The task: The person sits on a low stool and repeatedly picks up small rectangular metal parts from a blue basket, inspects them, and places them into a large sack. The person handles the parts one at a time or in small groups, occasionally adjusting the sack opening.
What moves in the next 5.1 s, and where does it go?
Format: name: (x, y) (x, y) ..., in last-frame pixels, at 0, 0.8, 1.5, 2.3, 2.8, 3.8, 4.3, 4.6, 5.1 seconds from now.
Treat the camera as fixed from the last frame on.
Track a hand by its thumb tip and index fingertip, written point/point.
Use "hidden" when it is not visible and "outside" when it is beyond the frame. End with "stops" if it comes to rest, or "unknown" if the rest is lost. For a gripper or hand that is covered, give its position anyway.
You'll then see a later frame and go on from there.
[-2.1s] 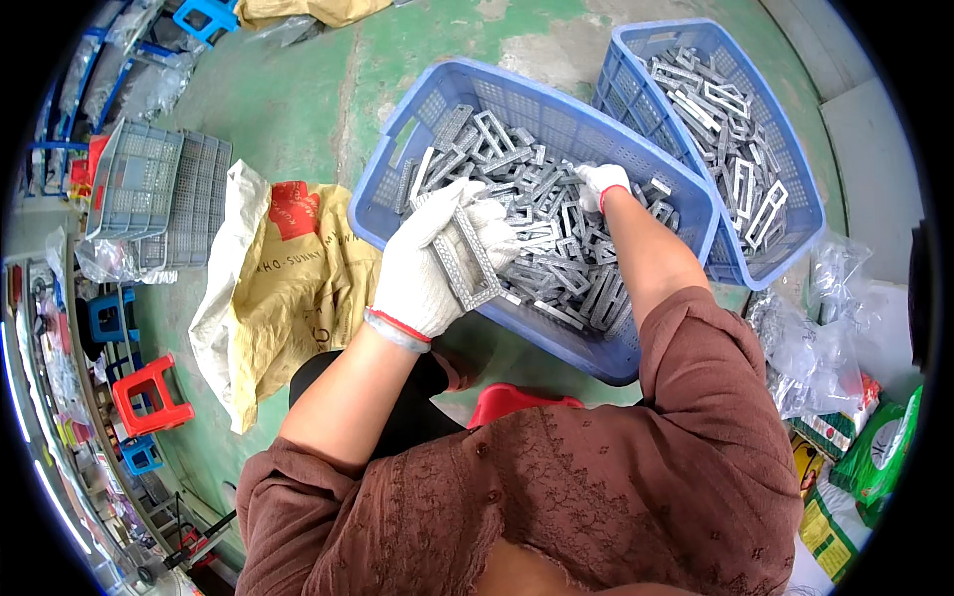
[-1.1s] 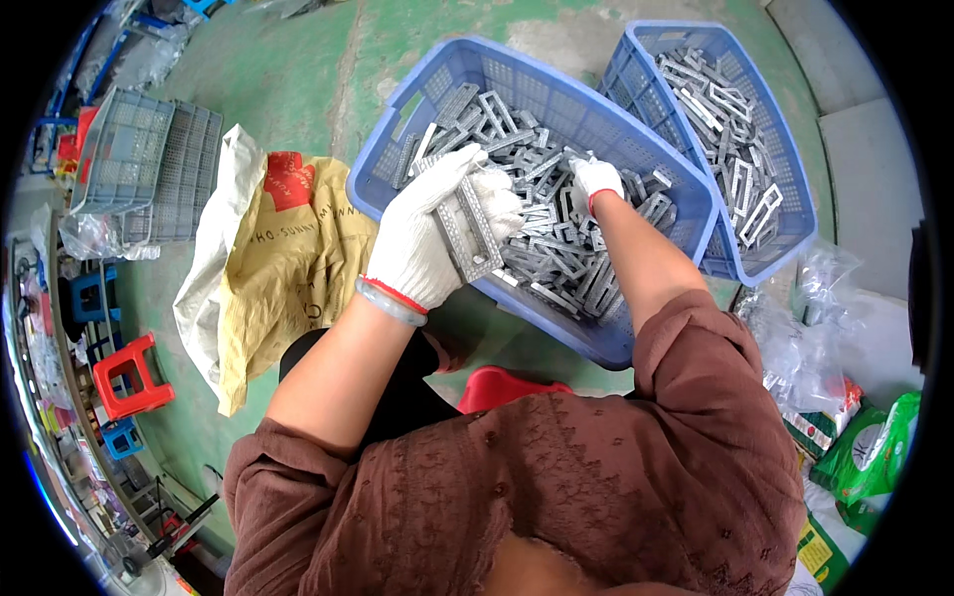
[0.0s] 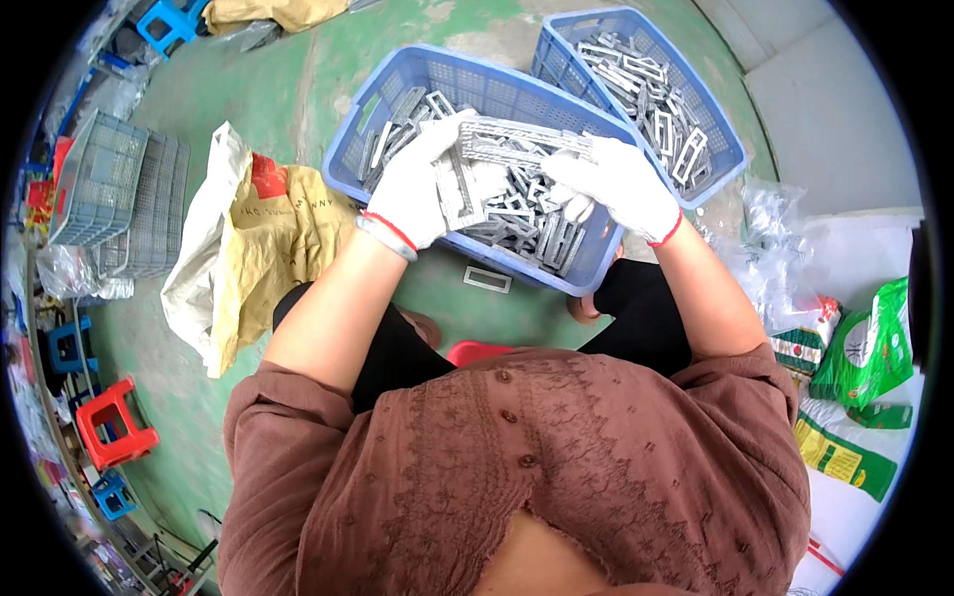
rectangular metal frame: (456, 186) (463, 191) (460, 178) (452, 176) (464, 184) (429, 174) (377, 173) (120, 237) hidden
rectangular metal frame: (522, 145) (518, 149) (511, 156) (496, 170) (497, 168) (508, 205) (484, 299) (486, 281) (511, 285)
left hand: (451, 124)/(479, 124) (451, 125)/(481, 122) (446, 111)/(465, 109) (444, 109)/(465, 100) (453, 110)/(475, 114) (422, 126)/(442, 121) (346, 124)/(386, 114) (100, 191)/(122, 169) (211, 247)/(220, 236)
right hand: (552, 165)/(545, 173) (547, 173)/(542, 160) (530, 189)/(537, 170) (518, 238)/(510, 154) (516, 221)/(497, 189) (531, 245)/(524, 247) (477, 305)/(484, 316) (480, 292)/(489, 298) (428, 252)/(425, 249)

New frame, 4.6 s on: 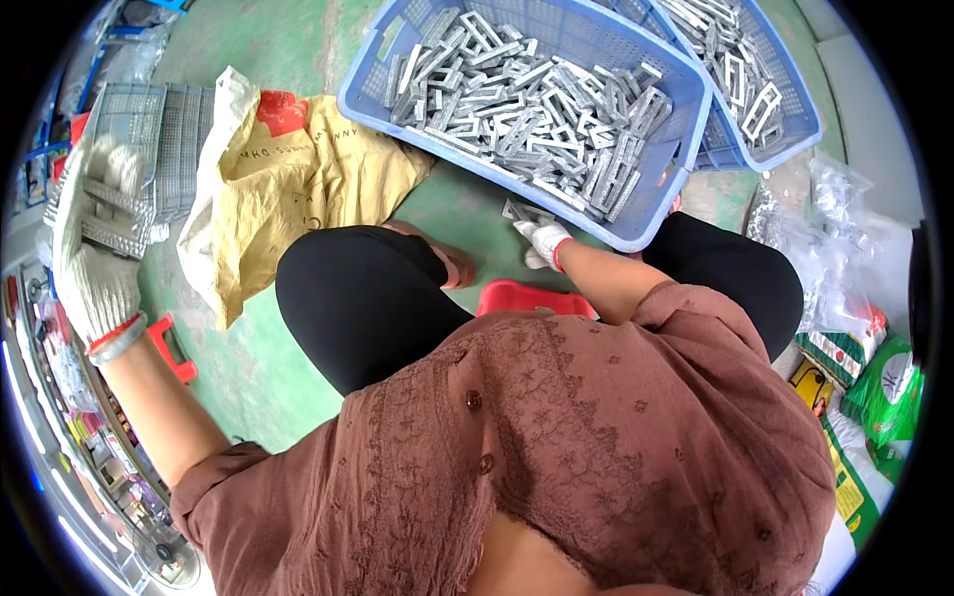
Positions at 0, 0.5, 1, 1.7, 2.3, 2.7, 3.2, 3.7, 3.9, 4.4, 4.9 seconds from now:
rectangular metal frame: (525, 218) (551, 225) stops
rectangular metal frame: hidden hidden hidden (495, 84) (549, 111) (543, 114) (530, 116) (519, 124) (500, 121) (492, 138) (497, 112)
left hand: (80, 178)/(101, 147) (219, 192)/(230, 179) (294, 92)/(275, 53) (424, 61)/(473, 73) (451, 60)/(514, 86) (445, 56)/(517, 87) (429, 54)/(499, 63) (417, 51)/(493, 79) (411, 47)/(462, 52) (432, 40)/(472, 71) (427, 54)/(469, 57)
right hand: (518, 228)/(528, 234) (454, 186)/(453, 182) (542, 123)/(540, 124) (549, 82)/(539, 64) (614, 142)/(594, 97) (617, 134)/(591, 98) (607, 119)/(584, 102) (598, 138)/(573, 121) (567, 169)/(548, 161) (516, 223)/(505, 216) (531, 206)/(528, 170)

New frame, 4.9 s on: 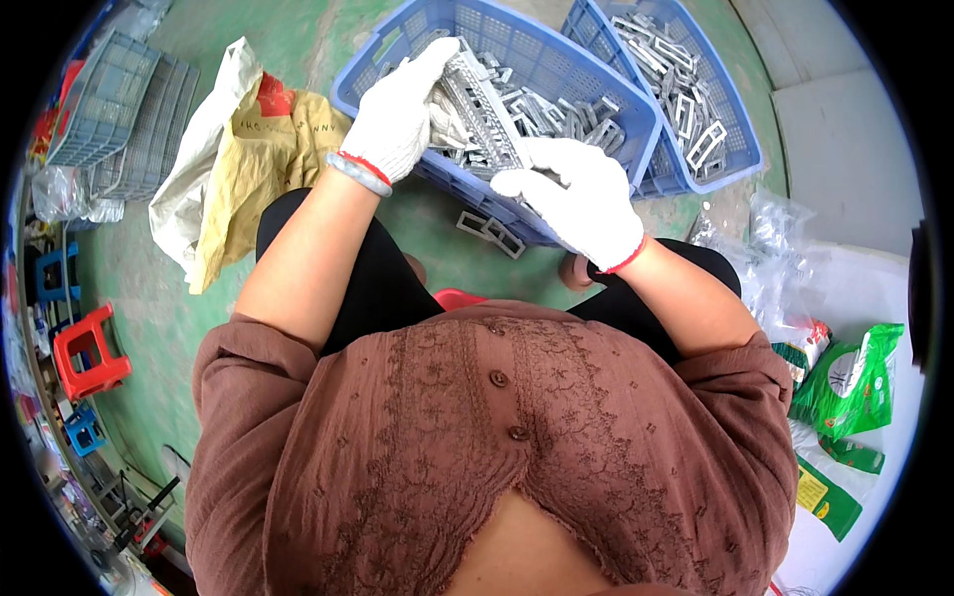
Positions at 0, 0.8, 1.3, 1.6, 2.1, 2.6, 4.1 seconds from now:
rectangular metal frame: (483, 110) (487, 110) (474, 119) (449, 107) (434, 103) (437, 118) (466, 117)
rectangular metal frame: hidden hidden hidden hidden hidden (524, 100) (505, 84)
left hand: (433, 56)/(464, 67) (426, 38)/(489, 62) (436, 49)/(498, 72) (424, 45)/(477, 57) (408, 45)/(451, 51) (428, 54)/(455, 64) (416, 44)/(471, 50)
right hand: (505, 184)/(503, 159) (528, 170)/(522, 126) (522, 145)/(508, 115) (542, 172)/(549, 164) (531, 188)/(533, 189) (558, 116)/(556, 123) (535, 123)/(504, 113)

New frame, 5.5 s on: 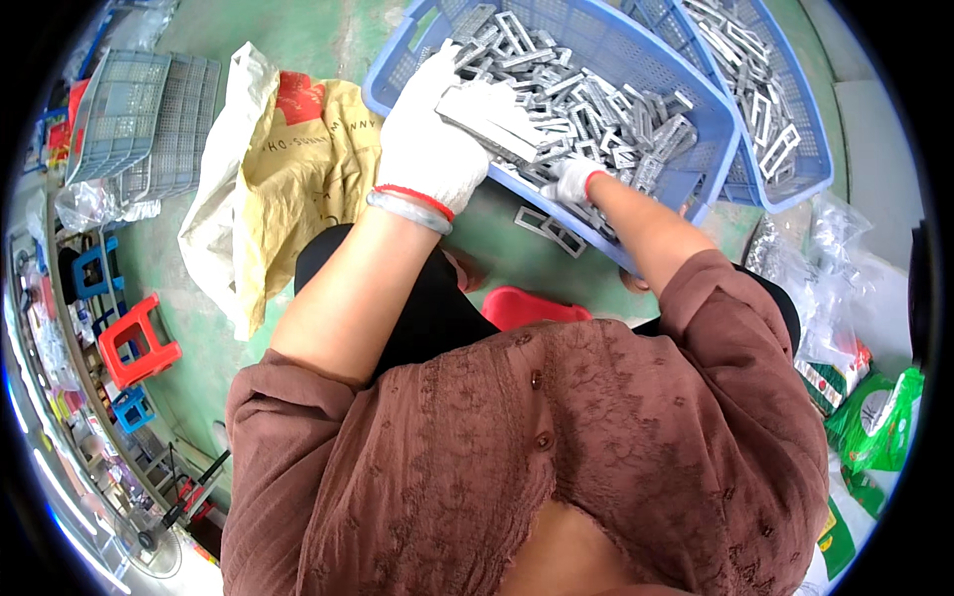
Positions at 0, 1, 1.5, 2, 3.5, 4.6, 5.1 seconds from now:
rectangular metal frame: (486, 131) (474, 88) (480, 74) (487, 65) (534, 167) (431, 159) (175, 218)
rectangular metal frame: (489, 116) (478, 66) (483, 66) (490, 57) (554, 155) (439, 136) (179, 203)
rectangular metal frame: hidden hidden hidden (603, 143) (617, 99) (427, 77) (184, 188)
left hand: (437, 59)/(468, 69) (428, 47)/(433, 23) (415, 27)/(447, 31) (406, 21)/(456, 21) (484, 58)/(547, 56) (408, 57)/(430, 32) (155, 185)/(154, 174)
right hand: (547, 192)/(558, 172) (545, 199)/(556, 170) (563, 189)/(565, 179) (607, 157)/(597, 157) (640, 164)/(681, 42) (567, 192)/(460, 162) (272, 97)/(247, 58)

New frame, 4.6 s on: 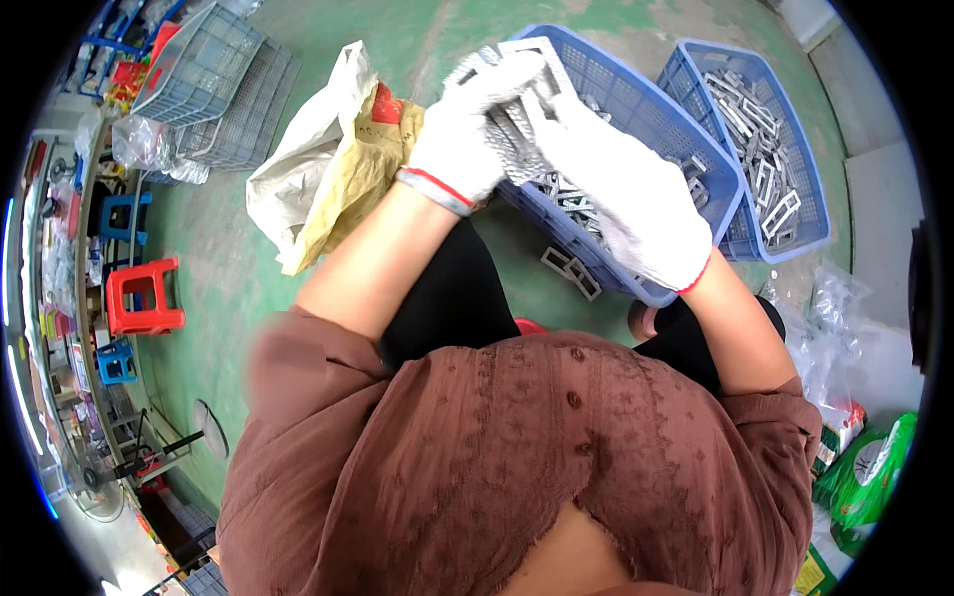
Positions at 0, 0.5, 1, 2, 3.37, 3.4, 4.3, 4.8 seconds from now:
yellow and white woven sack: (331, 161) (331, 161) (384, 164) (386, 150) (338, 138) stops
rectangular metal frame: (510, 146) (266, 150) hidden hidden hidden hidden hidden hidden
rectangular metal frame: (519, 131) (275, 139) hidden hidden hidden hidden hidden hidden
rectangular metal frame: (525, 86) (283, 129) hidden hidden hidden hidden hidden hidden
rectangular metal frame: hidden hidden hidden (626, 124) (616, 111) (611, 113) (440, 115) (432, 106)
left hand: (512, 73)/(527, 62) (262, 113)/(262, 107) (328, 109)/(325, 102) (304, 152)/(274, 158) (576, 80)/(585, 76) (574, 83)/(585, 78) (407, 85)/(433, 81) (403, 71)/(430, 72)
right hand: (601, 177)/(540, 134) (405, 74)/(390, 41) (617, 179)/(615, 175) (627, 120)/(620, 120) (637, 134)/(615, 98) (624, 137)/(605, 99) (499, 117)/(497, 93) (494, 133)/(508, 129)

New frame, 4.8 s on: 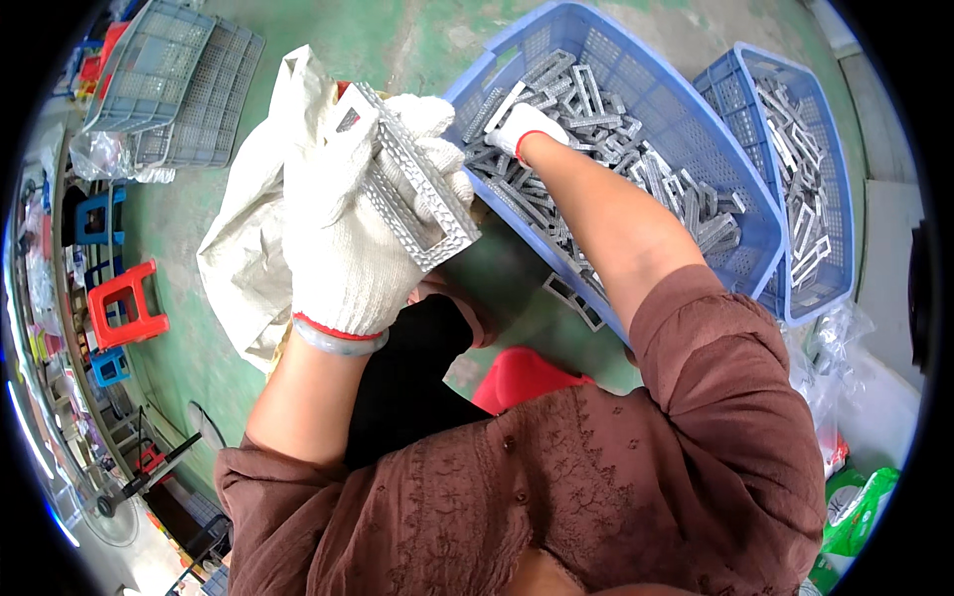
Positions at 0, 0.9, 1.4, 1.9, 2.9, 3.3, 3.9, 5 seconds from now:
rectangular metal frame: (402, 176) (454, 210) (503, 189) (505, 187) (401, 145) (425, 169) (476, 201) (498, 219)
rectangular metal frame: hidden (549, 98) (579, 135) (569, 115) (388, 110) (417, 136) (476, 162) (516, 193)
rectangular metal frame: hidden hidden hidden hidden hidden hidden (609, 95) (535, 180)
left hand: (346, 123)/(398, 105) (406, 130)/(436, 110) (449, 75)/(506, 68) (442, 74)/(502, 78) (318, 79)/(321, 61) (348, 94)/(367, 80) (435, 104)/(461, 96) (386, 74)/(516, 76)
right hand: (493, 135)/(511, 127) (583, 90)/(572, 98) (658, 134)/(589, 125) (670, 119)/(589, 130) (514, 105)/(525, 129) (505, 131)/(528, 141) (674, 80)/(638, 94) (632, 248)/(584, 232)

